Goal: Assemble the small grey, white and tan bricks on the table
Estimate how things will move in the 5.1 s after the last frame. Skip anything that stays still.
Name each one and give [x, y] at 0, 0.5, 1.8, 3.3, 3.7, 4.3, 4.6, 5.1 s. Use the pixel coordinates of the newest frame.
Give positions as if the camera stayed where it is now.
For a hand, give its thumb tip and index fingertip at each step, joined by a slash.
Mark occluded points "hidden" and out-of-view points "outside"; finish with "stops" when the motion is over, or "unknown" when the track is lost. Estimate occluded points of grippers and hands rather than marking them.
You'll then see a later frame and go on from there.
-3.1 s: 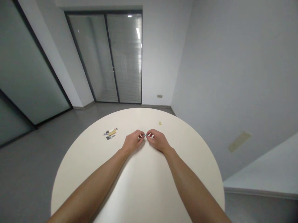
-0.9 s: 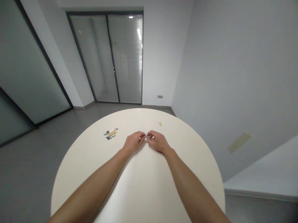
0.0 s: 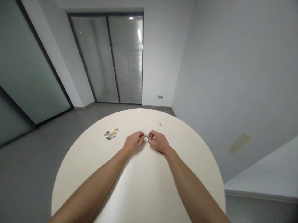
small grey brick: [147, 136] [146, 136] [147, 136] hidden hidden [146, 122] stops
right hand: [150, 139]/[149, 138] [148, 138]/[148, 138] [148, 139]/[147, 136] [144, 132]/[147, 125] [143, 128]/[146, 122] [144, 129]/[146, 122] [145, 131]/[147, 125] [147, 138]/[148, 131]

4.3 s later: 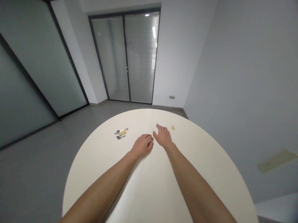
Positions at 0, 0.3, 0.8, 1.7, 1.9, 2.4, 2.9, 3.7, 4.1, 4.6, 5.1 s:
flat white brick: hidden hidden hidden hidden hidden hidden hidden [125, 128] [150, 138] [178, 185] [178, 187]
left hand: [152, 143]/[154, 141] [152, 143]/[154, 141] [149, 140]/[150, 137] [136, 134]/[131, 128] [135, 133]/[130, 127] [126, 131]/[128, 127] [127, 131]/[127, 127] [125, 129]/[127, 125] [150, 137]/[151, 136] [157, 144]/[158, 144] [178, 197]/[184, 186]
right hand: [155, 132]/[157, 125] [155, 135]/[158, 128] [158, 142]/[159, 135] unknown

